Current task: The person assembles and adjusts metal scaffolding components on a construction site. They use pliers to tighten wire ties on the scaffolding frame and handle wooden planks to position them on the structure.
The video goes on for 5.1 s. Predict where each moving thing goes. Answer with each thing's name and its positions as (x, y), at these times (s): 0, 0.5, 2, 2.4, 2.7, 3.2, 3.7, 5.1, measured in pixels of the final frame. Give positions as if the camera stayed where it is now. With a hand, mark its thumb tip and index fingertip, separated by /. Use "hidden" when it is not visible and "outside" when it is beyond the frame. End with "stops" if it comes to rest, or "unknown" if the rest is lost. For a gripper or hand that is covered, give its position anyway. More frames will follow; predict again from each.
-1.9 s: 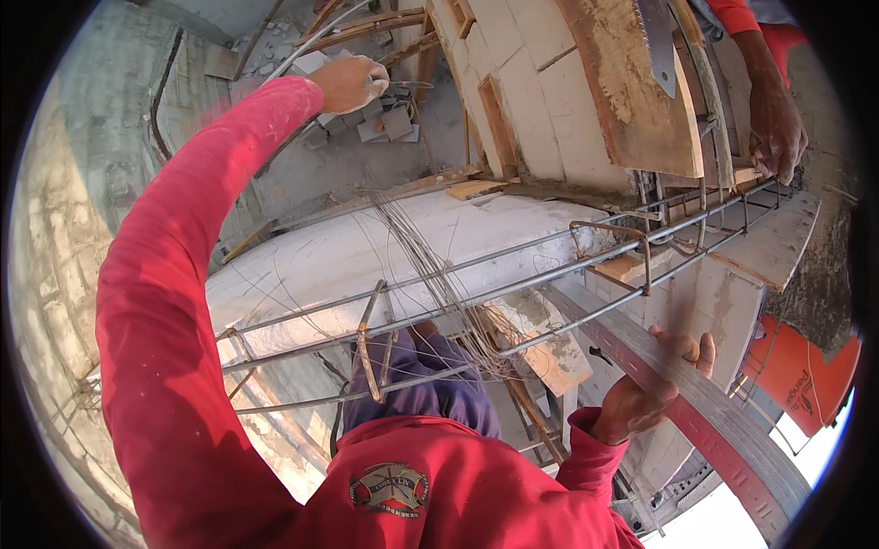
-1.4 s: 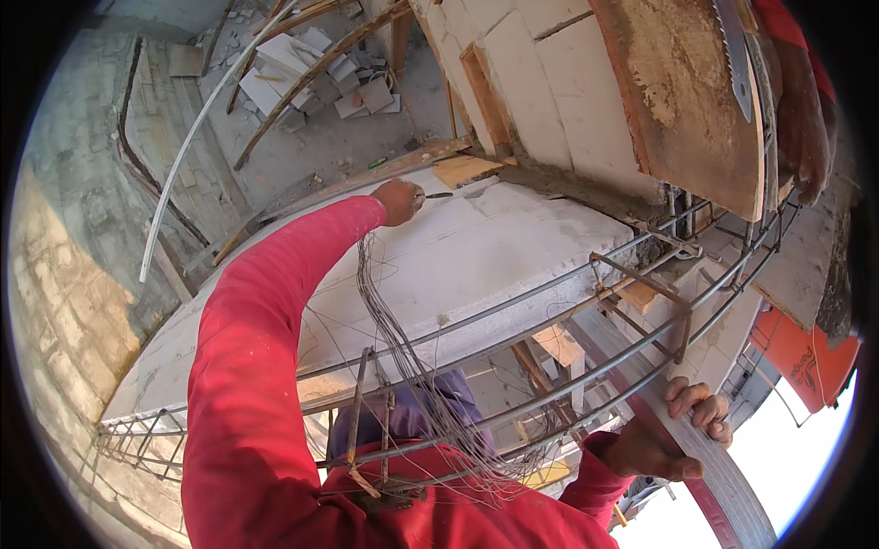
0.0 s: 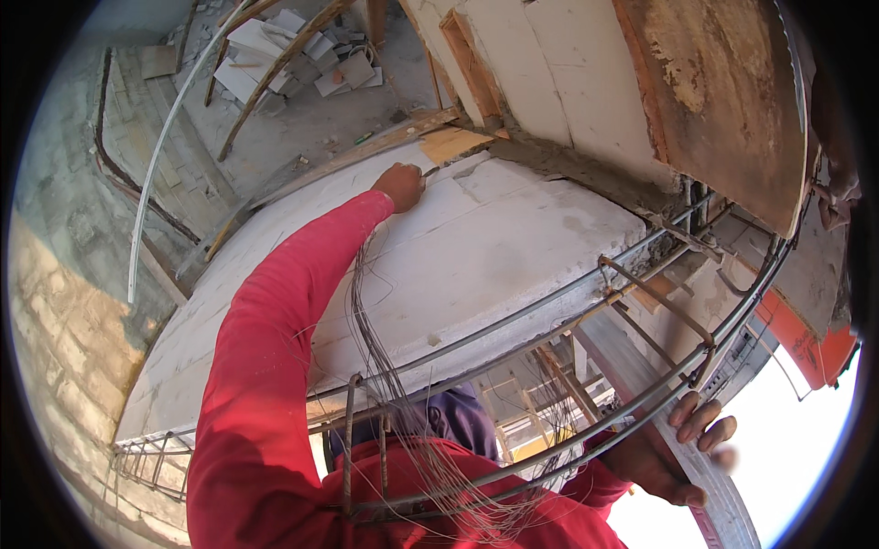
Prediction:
red pencil: (419, 176) (408, 181) hidden (412, 174) (418, 177) (420, 172) (380, 191) (385, 201)
long aluminium straightedge with red end: (669, 423) (663, 425) (677, 444) (678, 439) (677, 441) (675, 440) (675, 436) (680, 421)
left hand: (420, 180)/(413, 185) (408, 185)/(406, 185) (411, 173)/(408, 165) (413, 178)/(409, 171) (423, 180)/(419, 175) (425, 178)/(416, 177) (427, 181)/(417, 183) (431, 184)/(423, 187)
right hand: (698, 514)/(722, 455) (694, 518)/(723, 457) (679, 515)/(721, 453) (680, 508)/(721, 442) (682, 511)/(723, 444) (679, 514)/(716, 447) (690, 504)/(718, 441) (715, 469)/(723, 426)

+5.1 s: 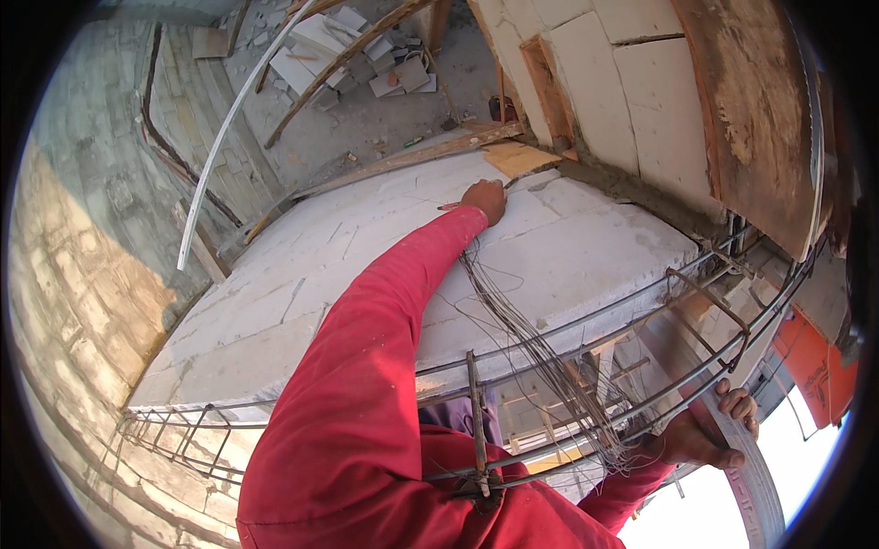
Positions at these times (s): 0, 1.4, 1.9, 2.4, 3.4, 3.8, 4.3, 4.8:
red pencil: (459, 205) (457, 202) (454, 205) (404, 213) (392, 227) stops
left hand: (504, 194)/(495, 196) (504, 191)/(495, 193) (500, 196)/(491, 195) (441, 204)/(434, 205) (424, 220)/(417, 218) stops

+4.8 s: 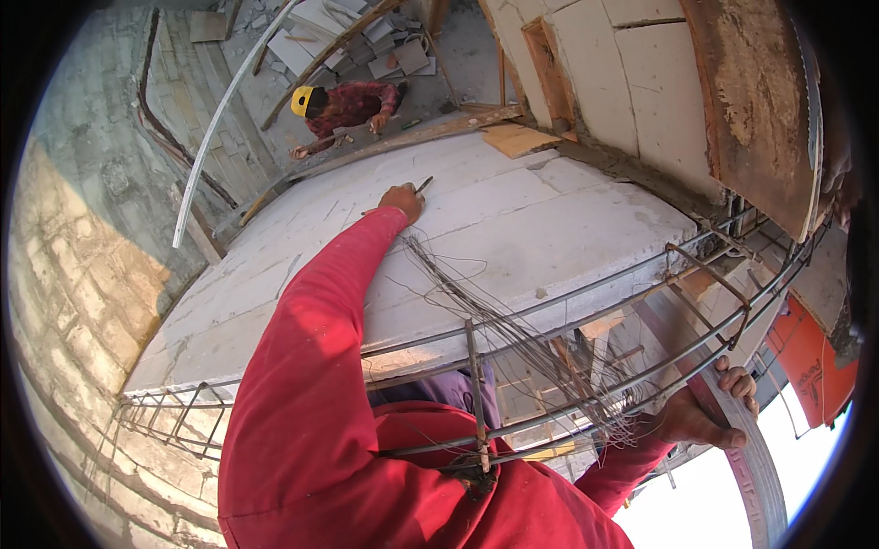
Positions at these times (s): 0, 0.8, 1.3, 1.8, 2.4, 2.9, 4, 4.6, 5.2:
red pencil: (385, 206) (383, 206) (383, 207) (383, 207) (383, 208) (451, 179) (447, 141) (458, 119) (451, 135)
left hand: (421, 196)/(413, 194) (420, 196)/(411, 193) (420, 196)/(411, 194) (420, 196)/(411, 193) (419, 195)/(410, 194) (471, 176)/(468, 178) (491, 154)/(482, 152) (505, 140)/(495, 136) (490, 140)/(490, 136)
right hand: (741, 448)/(749, 396) (741, 449)/(747, 399) (741, 449)/(749, 398) (741, 448)/(749, 399) (740, 452)/(750, 399) (738, 456)/(750, 401) (740, 456)/(751, 403) (736, 461)/(751, 403) (730, 469)/(751, 406)

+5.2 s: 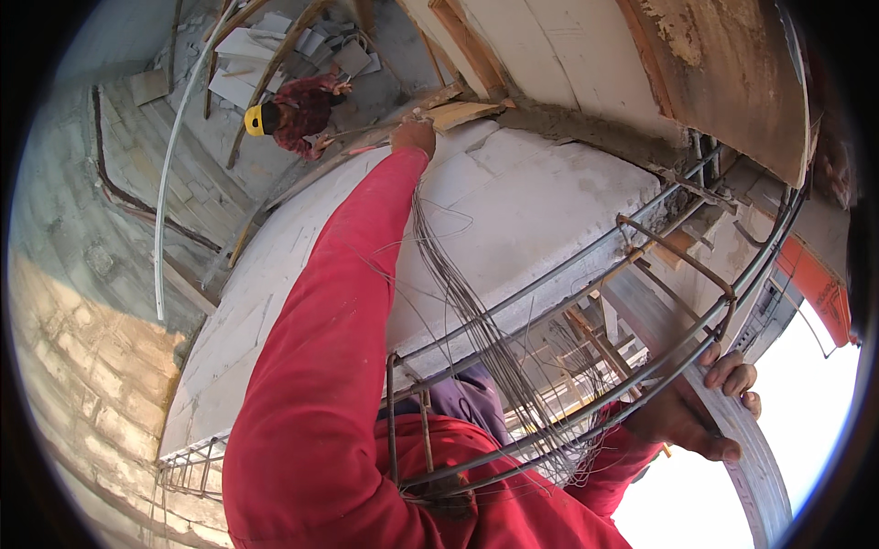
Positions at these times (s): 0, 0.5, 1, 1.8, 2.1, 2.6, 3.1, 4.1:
red pencil: (385, 136) (373, 149) (380, 161) (390, 179) (386, 155) stops
left hand: (425, 130)/(426, 126) (425, 134)/(416, 122) (445, 146)/(436, 119) (435, 143)/(427, 138) (438, 139)/(432, 127) stops
right hand: (731, 468)/(755, 393) (721, 485)/(747, 403) stops

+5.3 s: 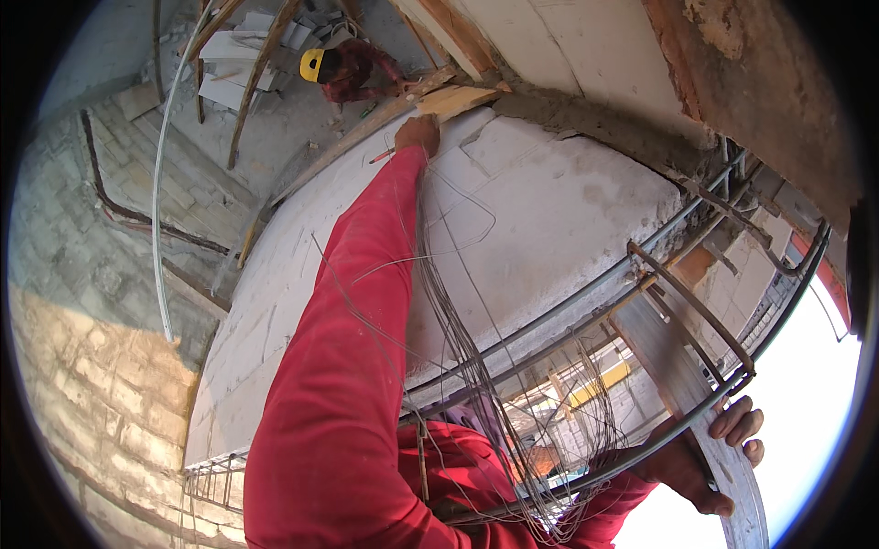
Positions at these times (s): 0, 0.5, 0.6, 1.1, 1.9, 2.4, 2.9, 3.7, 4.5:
red pencil: (386, 154) (389, 164) (389, 163) (385, 148) (382, 134) (382, 131) (386, 131) stops
long aluminium straightedge with red end: (709, 430) (708, 431) (708, 430) (707, 429) (707, 428) (679, 370) (738, 459) (754, 535) (754, 514)
left hand: (437, 126)/(429, 121) (458, 127)/(422, 110) (461, 130)/(424, 108) (447, 130)/(435, 119) (437, 126)/(435, 128) (439, 127)/(436, 128) (441, 126)/(437, 129) (446, 127)/(444, 129) (446, 120)/(444, 122)

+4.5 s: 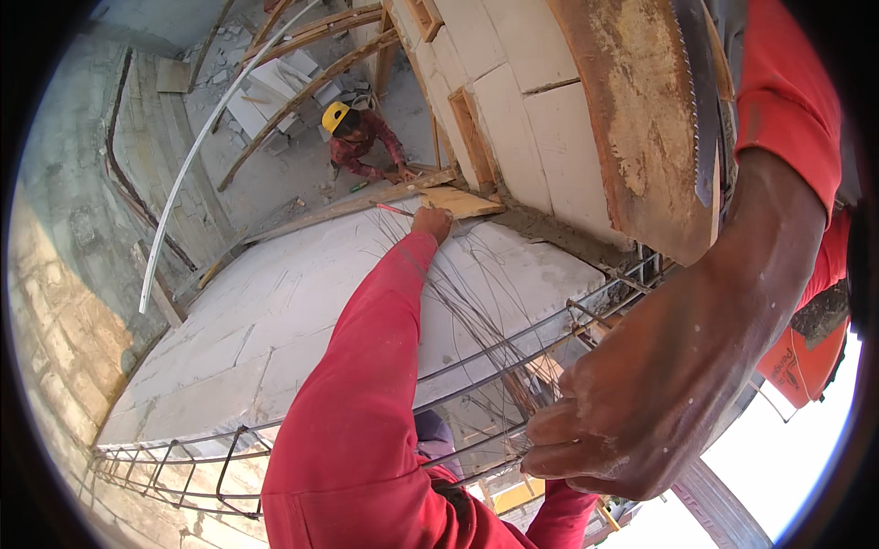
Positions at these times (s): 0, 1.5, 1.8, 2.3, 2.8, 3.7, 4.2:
small plywood piece: (460, 203) (438, 194) (439, 207) (365, 223) (247, 244) (211, 285) (186, 273)
long aluminium straightedge with red end: (700, 491) (656, 450) (652, 429) (654, 338) (647, 274) (525, 93) (579, 75)
left hand: (444, 214)/(442, 215) (435, 217)/(431, 217) (420, 228)/(414, 221) (329, 231)/(321, 214) (201, 260)/(188, 252) (173, 260)/(156, 246) (183, 253)/(165, 236)
right hand: (651, 489)/(663, 437) (651, 456)/(654, 411) (648, 451)/(650, 405) (639, 402)/(635, 380) (637, 377)/(635, 363) (625, 407)/(645, 379) (628, 391)/(652, 363)

